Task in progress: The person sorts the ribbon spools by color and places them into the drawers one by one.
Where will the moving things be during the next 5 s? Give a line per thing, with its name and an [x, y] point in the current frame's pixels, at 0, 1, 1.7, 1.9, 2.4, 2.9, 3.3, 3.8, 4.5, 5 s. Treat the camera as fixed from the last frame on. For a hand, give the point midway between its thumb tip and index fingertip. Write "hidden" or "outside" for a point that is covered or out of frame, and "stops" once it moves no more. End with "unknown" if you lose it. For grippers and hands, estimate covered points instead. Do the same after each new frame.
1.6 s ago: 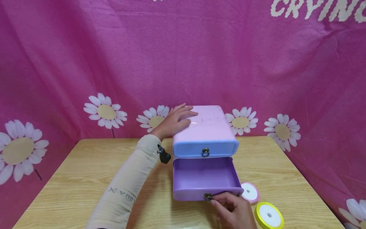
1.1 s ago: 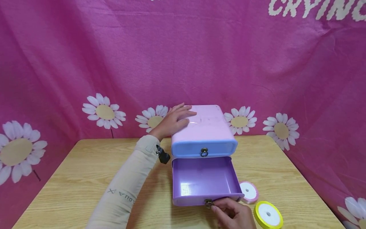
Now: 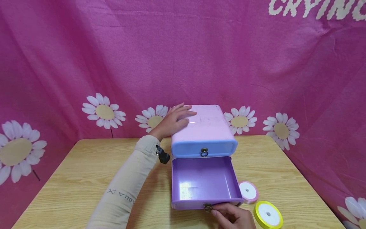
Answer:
pink ribbon spool: [248, 191] [248, 191] [248, 191] [248, 191] [247, 191] [248, 190] [247, 185] [248, 178] [247, 170] [233, 170]
right hand: [212, 206] [237, 207] [242, 188] [242, 189] [243, 188] [243, 188] [243, 183] [247, 179] [244, 173] [232, 174]

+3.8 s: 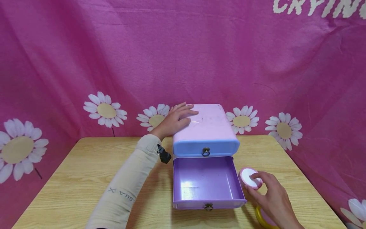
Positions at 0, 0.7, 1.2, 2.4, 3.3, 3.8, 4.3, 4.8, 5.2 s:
pink ribbon spool: [250, 178] [249, 171] [235, 171] [209, 178] stops
right hand: [249, 179] [246, 174] [234, 174] [211, 181] [209, 182] [209, 181] [210, 180] [214, 178] [221, 177]

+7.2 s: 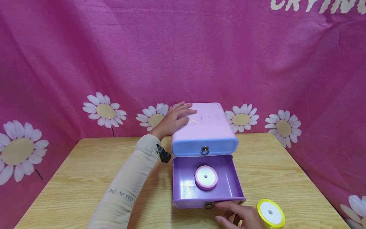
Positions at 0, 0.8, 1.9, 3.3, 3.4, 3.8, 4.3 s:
purple middle drawer with ring pull: [207, 184] [207, 184] [208, 184] [206, 178] [206, 178] [206, 175] [206, 173]
right hand: [217, 208] [214, 208] [212, 206] [211, 191] [211, 190] [211, 186] [212, 180]

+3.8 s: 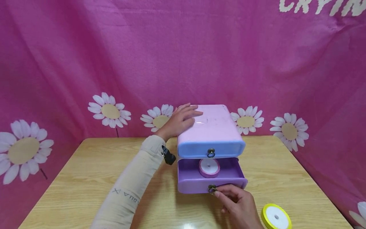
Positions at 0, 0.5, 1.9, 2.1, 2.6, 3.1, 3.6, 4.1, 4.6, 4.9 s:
purple middle drawer with ring pull: [212, 178] [211, 176] [209, 168] [209, 168] [209, 165] stops
right hand: [216, 189] [217, 183] [214, 172] [214, 171] [213, 168] [213, 167] [212, 168] [211, 176] [209, 179] [208, 178]

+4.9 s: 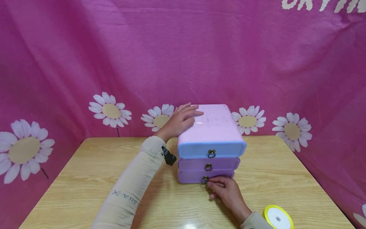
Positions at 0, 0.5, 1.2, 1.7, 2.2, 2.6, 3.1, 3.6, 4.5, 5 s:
purple bottom drawer with ring pull: [205, 177] [206, 177] [206, 179] [206, 181] [208, 185] [209, 188] [209, 191] stops
right hand: [209, 179] [209, 180] [209, 182] [209, 186] [211, 192] [213, 198] [214, 204] [214, 208] [219, 210] [242, 204]

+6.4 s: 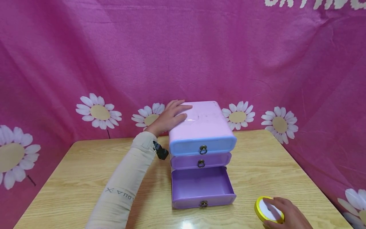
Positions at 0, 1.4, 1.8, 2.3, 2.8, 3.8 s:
yellow ribbon spool: [269, 211] [229, 176] [219, 177] [208, 181] [200, 185] [198, 183]
right hand: [262, 206] [228, 178] [219, 180] [209, 183] [202, 185] [198, 185]

